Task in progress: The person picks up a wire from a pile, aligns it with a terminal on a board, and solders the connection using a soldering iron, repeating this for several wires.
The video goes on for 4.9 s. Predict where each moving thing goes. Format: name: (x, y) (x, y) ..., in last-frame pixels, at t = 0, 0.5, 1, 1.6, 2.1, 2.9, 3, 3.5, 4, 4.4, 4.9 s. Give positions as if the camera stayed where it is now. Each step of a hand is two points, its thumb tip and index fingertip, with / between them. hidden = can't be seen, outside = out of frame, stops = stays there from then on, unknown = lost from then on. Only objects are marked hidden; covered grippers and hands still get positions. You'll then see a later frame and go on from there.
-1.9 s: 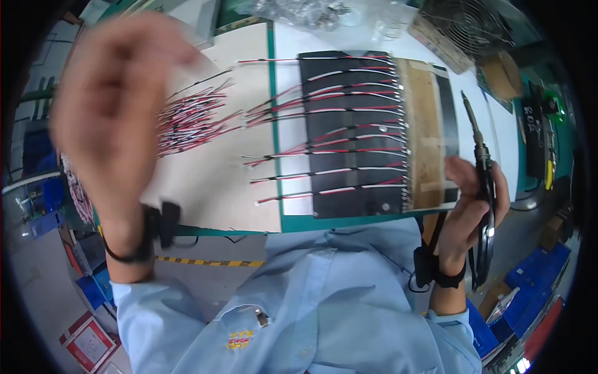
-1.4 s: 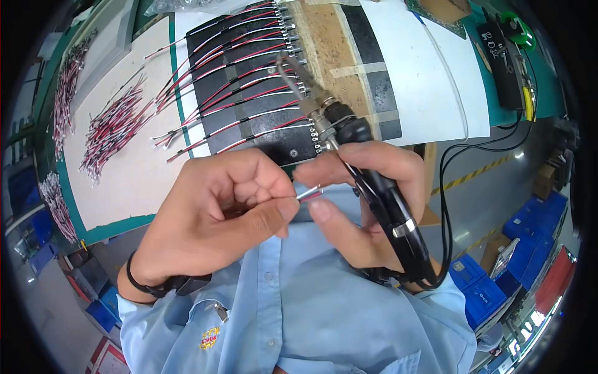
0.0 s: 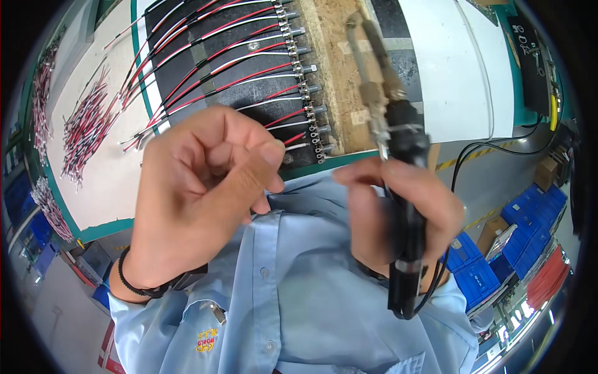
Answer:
black soldering iron with solder feeder: (404, 145) (433, 210) (402, 219) (406, 213) (417, 214) (398, 217) (401, 217) (408, 227) (395, 223) stops
red, white and black wire: (292, 143) (304, 150) (309, 152) (314, 153) (312, 149) (315, 149) (314, 148) (312, 148) (312, 148) (312, 147) (308, 144)
left hand: (274, 141)/(265, 158) (289, 135)/(277, 148) (288, 143)/(278, 151) (284, 144)/(274, 153) (288, 137)/(277, 147) (294, 147)/(282, 152) (292, 144)/(279, 154) stops
right hand: (323, 197)/(357, 156) (417, 329)/(464, 219) (403, 317)/(432, 226) (413, 315)/(434, 221) (429, 313)/(453, 223) (405, 314)/(426, 226) (408, 316)/(429, 229) (413, 325)/(436, 237) (404, 316)/(427, 230) (405, 318)/(427, 230) (408, 321)/(426, 231)

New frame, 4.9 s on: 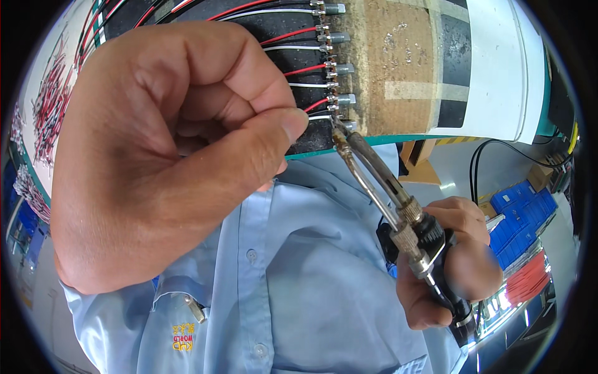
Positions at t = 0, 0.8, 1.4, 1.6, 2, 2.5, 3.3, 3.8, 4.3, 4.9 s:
black soldering iron with solder feeder: (423, 234) (498, 169) (428, 140) (408, 123) (416, 130) (458, 159) (398, 253) (423, 210) (474, 175) (430, 246)
red, white and black wire: (311, 110) (301, 104) (290, 97) (229, 113) stops
red, white and black wire: hidden (49, 60) (49, 60) (49, 60) (58, 48) (73, 78) (283, 267) (315, 234) (311, 133) (321, 135)
right hand: (414, 345)/(458, 259) (471, 297)/(522, 161) (360, 136)/(399, 131) (351, 122)/(384, 131) (361, 120)/(391, 139) (386, 155)/(444, 162) (301, 271)/(363, 273) (318, 245)/(397, 225) (378, 214)/(445, 189) (405, 340)/(462, 266)

